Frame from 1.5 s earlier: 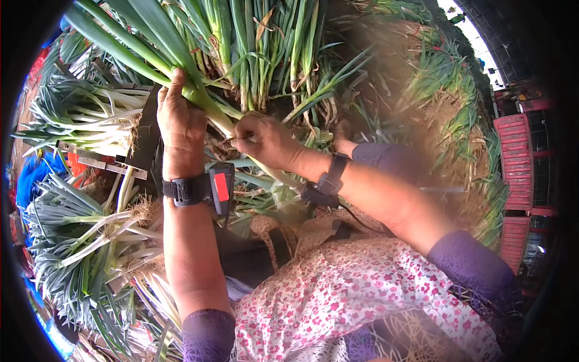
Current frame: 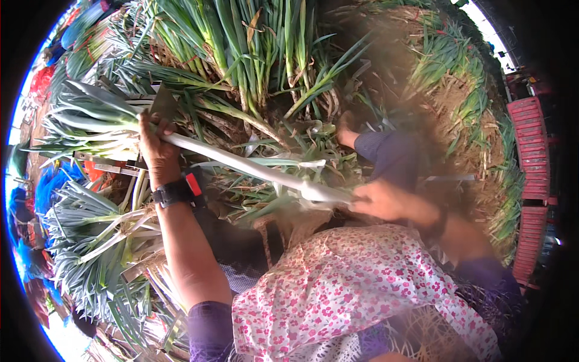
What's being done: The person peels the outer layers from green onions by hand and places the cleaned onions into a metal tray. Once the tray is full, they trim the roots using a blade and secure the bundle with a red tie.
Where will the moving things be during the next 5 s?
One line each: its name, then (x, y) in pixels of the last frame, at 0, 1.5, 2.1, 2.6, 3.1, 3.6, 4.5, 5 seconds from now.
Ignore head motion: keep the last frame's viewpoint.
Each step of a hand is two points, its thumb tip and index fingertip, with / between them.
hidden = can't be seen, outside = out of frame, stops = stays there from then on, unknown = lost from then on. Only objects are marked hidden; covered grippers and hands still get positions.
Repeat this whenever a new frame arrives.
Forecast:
green onion: (185, 143) (142, 289) (182, 341) (198, 336) (195, 329) (193, 320) (190, 319) (189, 330)
left hand: (141, 112)/(147, 111) (121, 313)/(112, 297) outside/(192, 360) (214, 361)/(208, 358) (207, 350)/(200, 347) (195, 329)/(195, 325) (206, 328)/(193, 325) (223, 337)/(216, 331)
right hand: (353, 209)/(356, 204) (298, 175)/(302, 167) (323, 122)/(325, 118) (322, 153)/(323, 150) (328, 169)/(330, 165) (323, 171)/(324, 167) (319, 178)/(320, 173) (317, 175)/(317, 172)

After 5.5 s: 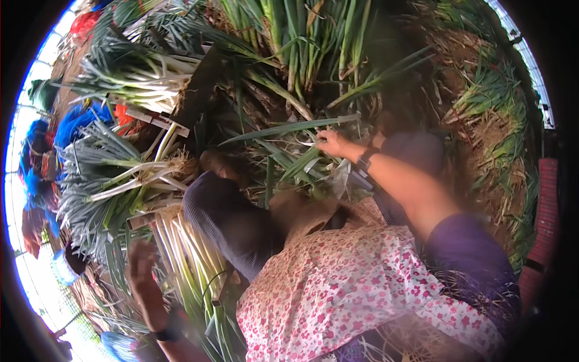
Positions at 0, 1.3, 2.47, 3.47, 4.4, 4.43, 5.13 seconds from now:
green onion: (274, 88) (317, 112) (291, 89) (273, 104) (252, 84) stops
left hand: (145, 255)/(147, 244) (291, 80)/(303, 82) (264, 67)/(276, 55) (255, 67)/(282, 58) (229, 37)/(237, 37) (231, 44)/(241, 42) (276, 55)/(273, 46)
right hand: (316, 146)/(318, 138) (379, 172)/(375, 185) (292, 98)/(299, 77) (272, 117)/(270, 100) (281, 139)/(284, 114) (281, 144)/(281, 121) (307, 126)/(315, 118)

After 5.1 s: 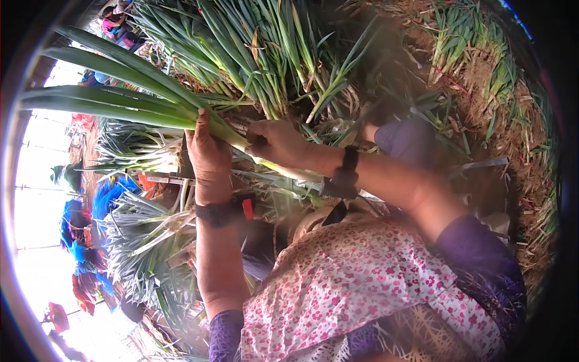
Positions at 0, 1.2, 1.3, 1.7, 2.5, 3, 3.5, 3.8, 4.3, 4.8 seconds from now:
green onion: (222, 131) (122, 204) (118, 200) (129, 216) (150, 265) (228, 332) (228, 319) hidden hidden hidden
left hand: (201, 114)/(204, 106) (43, 202)/(55, 193) (44, 201)/(55, 194) (65, 215)/(72, 209) (111, 315)/(114, 294) (251, 357)/(247, 360) (249, 322)/(252, 320) (161, 293)/(160, 289) (224, 135)/(228, 134) (231, 140)/(235, 137)
right hand: (249, 149)/(254, 141) (361, 179)/(357, 169) (337, 167)/(326, 149) (255, 205)/(264, 213) (244, 185)/(231, 180) (264, 161)/(263, 157) (326, 158)/(326, 156) (313, 156)/(314, 153) (266, 140)/(268, 135) (258, 134)/(264, 135)

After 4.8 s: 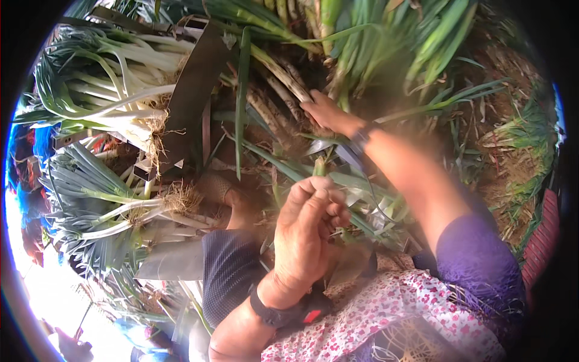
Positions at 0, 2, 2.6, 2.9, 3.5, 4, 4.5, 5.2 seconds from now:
green onion: (258, 52) (499, 262) (486, 274) (443, 321) outside (172, 239) (426, 354) outside
left hand: (319, 192)/(326, 183) (480, 266)/(508, 235) (494, 202)/(487, 180) (466, 237)/(457, 196) unknown
right hand: (301, 106)/(307, 108) (437, 231)/(436, 192) (452, 258)/(472, 230) (422, 300)/(422, 284) (409, 304)/(407, 288) (437, 286)/(458, 263) (403, 322)/(415, 310) (407, 328)/(407, 313)

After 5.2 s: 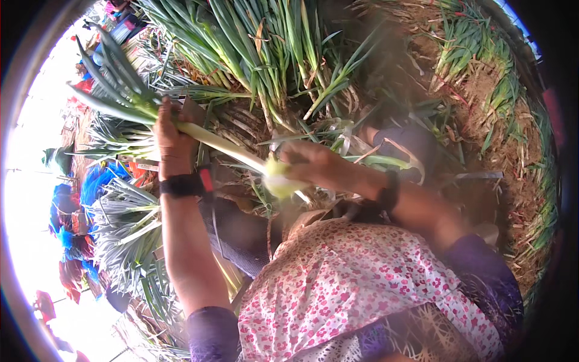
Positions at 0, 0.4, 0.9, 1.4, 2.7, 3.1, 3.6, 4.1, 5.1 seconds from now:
green onion: (194, 132) (126, 164) (173, 147) (177, 189) (197, 173) (178, 174) (197, 156) (173, 177) (143, 239)
left hand: (167, 97)/(171, 100) (91, 147)/(95, 152) (121, 157)/(144, 125) (138, 188)/(149, 176) (176, 150)/(171, 146) (157, 155)/(150, 150) (159, 145)/(174, 133) (147, 152)/(141, 147) (115, 243)/(119, 232)
right hand: (292, 173)/(291, 166) (382, 203)/(376, 186) (288, 192)/(286, 182) (285, 196)/(280, 183) (205, 180)/(196, 163) (362, 96)/(365, 95) (225, 176)/(223, 161) (233, 208)/(231, 203) (276, 212)/(258, 197)

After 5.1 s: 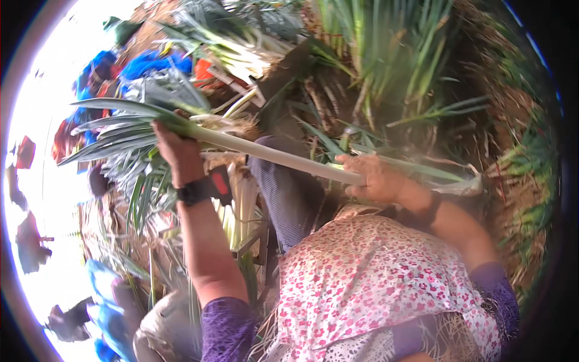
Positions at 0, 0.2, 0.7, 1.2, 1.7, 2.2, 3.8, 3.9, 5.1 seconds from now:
green onion: (199, 133) (200, 162) (157, 251) (184, 251) (200, 254) (201, 243) stops
left hand: (153, 123)/(164, 115) (156, 170)/(173, 151) (148, 277)/(144, 273) (180, 273)/(176, 270) (190, 270)/(194, 263) (201, 254)/(194, 252) (205, 253)/(199, 249) (205, 254)/(199, 250) (208, 249)/(205, 250)
right hand: (357, 186)/(349, 164) (345, 185)/(338, 174) (238, 146)/(214, 134) (300, 146)/(289, 138) (246, 148)/(245, 146) (247, 147)/(246, 144) (216, 193)/(210, 193) (217, 195)/(213, 195) (208, 190)/(201, 194)

